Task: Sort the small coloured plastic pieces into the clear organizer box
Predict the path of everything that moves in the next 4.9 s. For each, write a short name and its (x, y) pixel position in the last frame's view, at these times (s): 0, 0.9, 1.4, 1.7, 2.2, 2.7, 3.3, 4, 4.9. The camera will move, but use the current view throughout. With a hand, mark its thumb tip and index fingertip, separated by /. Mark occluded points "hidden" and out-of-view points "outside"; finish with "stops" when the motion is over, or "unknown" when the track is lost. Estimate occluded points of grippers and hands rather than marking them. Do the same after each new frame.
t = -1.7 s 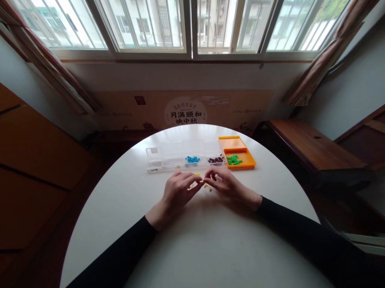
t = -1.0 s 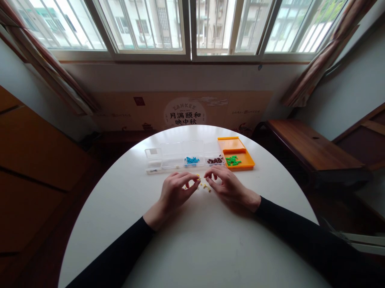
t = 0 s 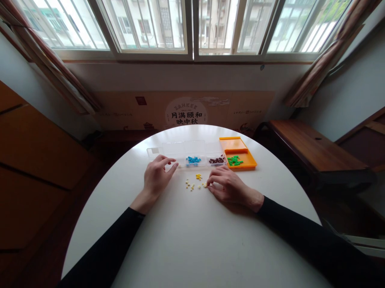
small pale yellow plastic piece: (206, 186) (207, 185) (202, 184) (200, 185) (183, 167) (174, 162) hidden hidden hidden
small pale yellow plastic piece: hidden hidden hidden hidden hidden (211, 180) (211, 179) (202, 181) (185, 170)
left hand: (176, 163)/(176, 162) (192, 184)/(193, 184) (198, 185)/(198, 182) (199, 185)/(199, 184) (182, 167)/(182, 168) (173, 163)/(173, 163) (180, 167)/(179, 169) (198, 183)/(198, 181) (184, 170)/(185, 170)
right hand: (210, 186)/(209, 188) (210, 184)/(208, 186) (203, 183)/(203, 184) (202, 185)/(203, 185) (209, 180)/(209, 180) (217, 180)/(213, 178) (212, 181)/(214, 182) (203, 181)/(203, 182) (211, 180)/(211, 180)

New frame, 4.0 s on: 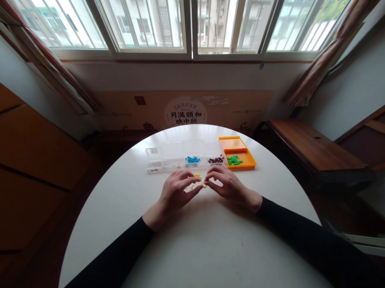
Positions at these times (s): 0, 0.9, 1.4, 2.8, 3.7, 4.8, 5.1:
small pale yellow plastic piece: (205, 182) (188, 172) (176, 163) hidden hidden hidden hidden
small pale yellow plastic piece: hidden hidden (211, 182) (204, 183) (175, 165) hidden hidden
small pale yellow plastic piece: hidden hidden hidden hidden (213, 186) (205, 182) (203, 184)
left hand: (201, 185)/(200, 182) (186, 172)/(187, 172) (175, 164)/(175, 163) (202, 185)/(203, 184) (174, 165)/(175, 164) (203, 187)/(205, 183) (201, 185)/(204, 184)
right hand: (206, 182)/(206, 183) (214, 182)/(213, 182) (213, 181)/(214, 183) (205, 183)/(206, 183) (215, 185)/(215, 187) (205, 182)/(206, 186) (204, 184)/(206, 187)

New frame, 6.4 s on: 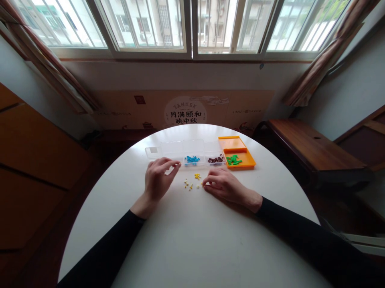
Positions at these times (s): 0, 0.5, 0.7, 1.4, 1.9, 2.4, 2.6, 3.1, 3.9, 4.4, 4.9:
small pale yellow plastic piece: (203, 186) (204, 186) (202, 186) (200, 184) (193, 179) (174, 163) (173, 163) hidden hidden hidden hidden
small pale yellow plastic piece: hidden hidden hidden hidden hidden (206, 184) (206, 184) (205, 181) (199, 184) (173, 161) (172, 162)
left hand: (178, 164)/(179, 165) (174, 163)/(175, 164) (187, 175)/(189, 176) (199, 186)/(198, 184) (192, 178)/(193, 178) (173, 163)/(174, 163) (173, 163)/(173, 162) (190, 177)/(191, 175) (197, 184)/(199, 185) (172, 162)/(173, 163) (170, 162)/(171, 162)

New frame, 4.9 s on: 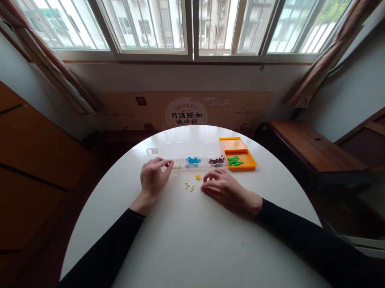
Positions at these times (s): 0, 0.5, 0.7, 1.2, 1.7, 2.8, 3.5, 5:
small pale yellow plastic piece: (202, 187) (200, 178) (201, 180) (200, 182) (193, 175) hidden hidden hidden
small pale yellow plastic piece: hidden hidden hidden hidden hidden (206, 177) (198, 180) hidden
left hand: (170, 162)/(171, 163) (196, 182)/(196, 180) (197, 183)/(197, 181) (198, 183)/(198, 182) (191, 175)/(191, 175) (186, 171)/(185, 169) (196, 180)/(197, 181) (184, 170)/(185, 170)
right hand: (205, 190)/(204, 191) (203, 180)/(201, 180) (203, 181)/(203, 179) (204, 181)/(203, 180) (210, 178)/(208, 175) (208, 176)/(209, 179) (202, 182)/(199, 182) (206, 180)/(207, 183)

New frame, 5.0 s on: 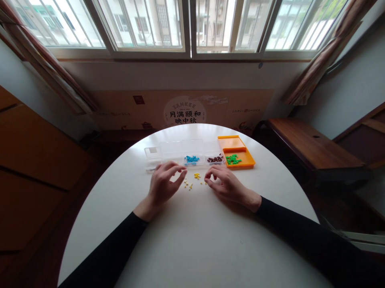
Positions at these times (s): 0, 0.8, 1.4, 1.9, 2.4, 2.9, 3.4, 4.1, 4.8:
small pale yellow plastic piece: (205, 179) (197, 180) hidden hidden hidden hidden hidden hidden hidden
small pale yellow plastic piece: hidden hidden hidden hidden (204, 181) (203, 177) (201, 181) (169, 162) hidden
left hand: (185, 170)/(186, 170) (196, 179)/(196, 181) (190, 184)/(191, 182) (189, 184)/(190, 184) (190, 182)/(190, 184) (195, 182)/(193, 182) (199, 181)/(198, 183) (167, 160)/(168, 162) (181, 169)/(181, 171)
right hand: (207, 180)/(208, 182) (204, 178)/(205, 182) (203, 183)/(199, 179) (205, 181)/(202, 181) (206, 182)/(205, 183) (207, 178)/(205, 179) (204, 181)/(203, 181) (206, 184)/(203, 181) (213, 184)/(207, 181)

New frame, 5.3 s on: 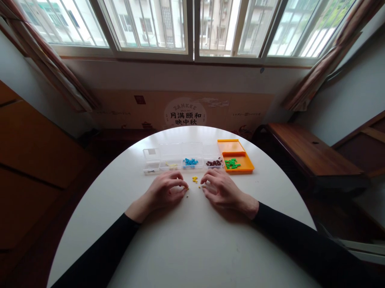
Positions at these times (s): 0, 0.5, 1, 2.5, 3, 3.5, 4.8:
pinch of pale yellow plastic pieces: (186, 189) (186, 183) (190, 184) (173, 168) stops
small pale yellow plastic piece: hidden hidden hidden (183, 187) (183, 187) (179, 179) hidden
left hand: (184, 188)/(187, 190) (185, 183)/(185, 185) (189, 185)/(189, 187) (177, 178)/(178, 178) (181, 185)/(182, 187) (178, 179)/(179, 180) (187, 186)/(188, 187)

